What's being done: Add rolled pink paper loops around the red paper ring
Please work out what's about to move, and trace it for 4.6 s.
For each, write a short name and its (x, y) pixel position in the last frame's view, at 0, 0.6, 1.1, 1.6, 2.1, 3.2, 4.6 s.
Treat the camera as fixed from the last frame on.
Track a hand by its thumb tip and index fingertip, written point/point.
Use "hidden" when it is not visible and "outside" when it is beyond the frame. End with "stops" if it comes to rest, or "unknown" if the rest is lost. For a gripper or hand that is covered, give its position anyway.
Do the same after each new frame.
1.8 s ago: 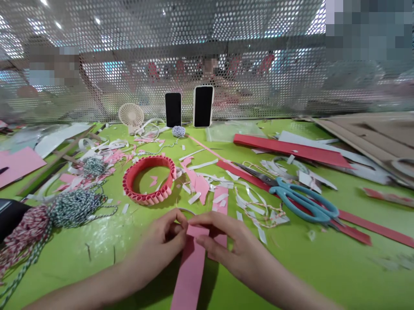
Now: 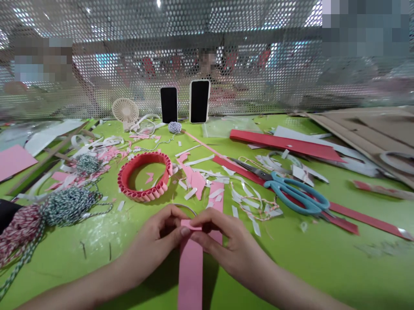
pink paper strip (rolled into a loop): (191, 263) (193, 263) (195, 267) (197, 269) (196, 266) (194, 256) (193, 239)
left hand: (194, 223)/(189, 226) (193, 223)/(190, 225) (191, 229)/(188, 232) (191, 230)/(189, 236) (189, 223)/(187, 225) stops

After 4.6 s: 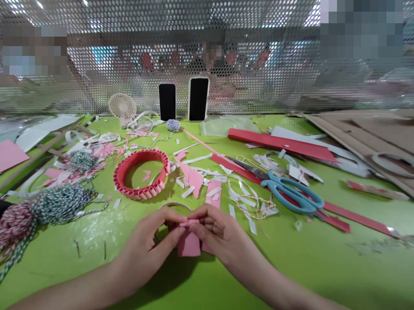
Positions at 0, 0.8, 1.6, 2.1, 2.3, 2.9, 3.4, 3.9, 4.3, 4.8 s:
pink paper strip (rolled into a loop): (190, 239) (189, 230) (188, 227) (189, 244) (191, 248) (193, 251) (188, 249) (190, 247) (204, 207) (203, 224)
red paper ring with pink loops: (142, 173) (142, 173) (142, 173) (142, 173) (142, 173) (142, 173) (142, 173) (142, 173) (141, 172) (166, 197)
left hand: (184, 226)/(187, 225) (184, 225)/(187, 228) (182, 220)/(182, 217) (196, 244)/(194, 246) (199, 257)/(195, 253) (195, 251)/(198, 228) (196, 255)/(194, 248) (193, 245)/(190, 221) (157, 187)/(153, 186) (176, 225)/(174, 220)
right hand: (187, 224)/(188, 226) (185, 225)/(186, 227) (193, 230)/(184, 231) (190, 243)/(187, 246) (192, 244)/(189, 248) (196, 245)/(189, 253) (192, 250)/(185, 252) (196, 238)/(187, 243) (201, 214)/(200, 202) (203, 233)/(197, 211)

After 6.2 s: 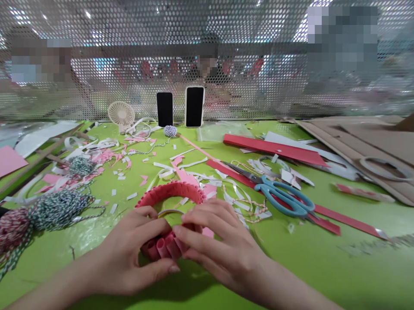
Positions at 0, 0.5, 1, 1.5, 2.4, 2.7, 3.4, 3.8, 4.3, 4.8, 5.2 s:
pink paper strip (rolled into a loop): (180, 242) (178, 249) (180, 245) (189, 229) (189, 229) (190, 235) (188, 229) (186, 235) (191, 237) (191, 238) (194, 234)
left hand: (182, 258)/(167, 252) (189, 259)/(170, 254) (171, 245)/(174, 237) (162, 234)/(178, 216) (167, 236)/(173, 216) (170, 243)/(174, 220) (170, 240)/(172, 216) (171, 242)/(175, 221) (171, 243)/(176, 220) (171, 243)/(177, 219) (172, 241)/(178, 226)
right hand: (187, 243)/(177, 235) (186, 244)/(171, 234) (187, 241)/(176, 227) (192, 236)/(184, 219) (193, 234)/(187, 223) (191, 239)/(180, 223) (193, 234)/(185, 220) (188, 241)/(178, 226) (185, 246)/(180, 223) (184, 248)/(179, 226) (181, 250)/(184, 224)

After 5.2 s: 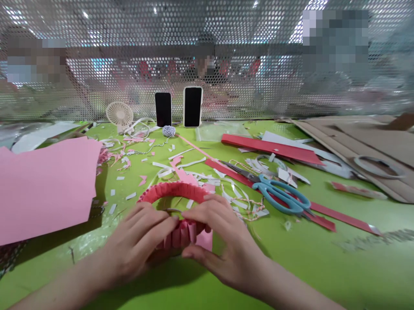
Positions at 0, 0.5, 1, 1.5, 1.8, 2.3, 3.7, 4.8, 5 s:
red paper ring with pink loops: (174, 214) (173, 211) (174, 212) (190, 186) (199, 179) stops
thin tape roll with yellow core: (171, 232) (171, 232) (171, 232) (171, 232) (170, 230) (166, 217) (167, 216) (152, 207) (151, 205)
small piece of white tape: hidden hidden hidden hidden hidden hidden (178, 226) (184, 209) (186, 205)
left hand: (171, 239)/(177, 225) (169, 238)/(180, 232) (168, 237)/(178, 230) (169, 226)/(174, 214) (174, 251)/(169, 255) (173, 233)/(173, 240) (175, 230)/(176, 241) (163, 216)/(165, 212) (166, 221)/(171, 218)
right hand: (180, 248)/(182, 223) (187, 235)/(184, 231) (189, 237)/(182, 231) (200, 210)/(195, 206) (209, 197)/(202, 193) (189, 228)/(179, 207) (188, 227)/(182, 222) (201, 250)/(187, 216) (211, 229)/(189, 211)

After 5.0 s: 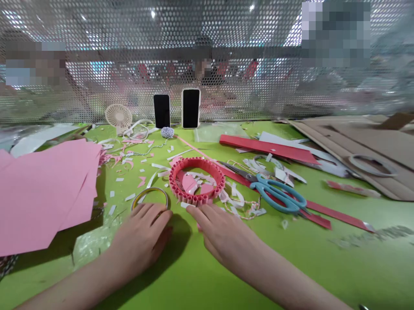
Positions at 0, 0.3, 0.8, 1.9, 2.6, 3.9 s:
flat pink paper strip: (201, 224) (198, 223) (181, 239) (186, 262) (182, 264) (196, 276)
flat pink paper strip: hidden hidden (176, 243) (170, 264) (147, 266) (151, 269)
small piece of white tape: (185, 205) (192, 191) hidden hidden hidden (179, 232)
left hand: (166, 221)/(170, 218) (172, 231)/(179, 216) (181, 235)/(171, 253) (176, 225)/(164, 241) (180, 228)/(173, 242) (183, 236)/(181, 248)
right hand: (210, 229)/(188, 212) (198, 224)/(190, 197) (183, 246)/(188, 190) (190, 219)/(189, 192) (187, 221)/(188, 205) (183, 230)/(183, 232)

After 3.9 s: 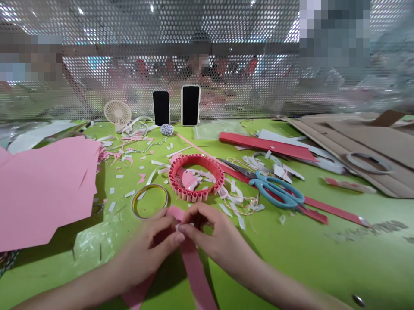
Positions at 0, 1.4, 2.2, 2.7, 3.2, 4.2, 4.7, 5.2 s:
flat pink paper strip: (195, 270) (178, 274) (174, 266) (187, 264) (182, 271) (175, 272) (175, 272) (178, 256)
flat pink paper strip: (151, 263) (154, 254) (155, 255) (163, 261) (161, 266) (156, 268) (156, 268) (154, 251)
small piece of white tape: (179, 227) (180, 232) (181, 218) (179, 213) hidden hidden hidden hidden
left hand: (183, 231)/(181, 243) (170, 227)/(169, 241) (176, 220)/(172, 233) (176, 217)/(173, 230) (174, 228)/(183, 233) (178, 229)/(181, 238) (178, 230)/(180, 240) (166, 209)/(161, 223)
right hand: (183, 225)/(183, 227) (182, 231)/(181, 236) (187, 219)/(183, 220) (187, 217)/(183, 210) (186, 224)/(178, 229) (183, 225)/(179, 232) (185, 225)/(182, 232) (206, 203)/(205, 214)

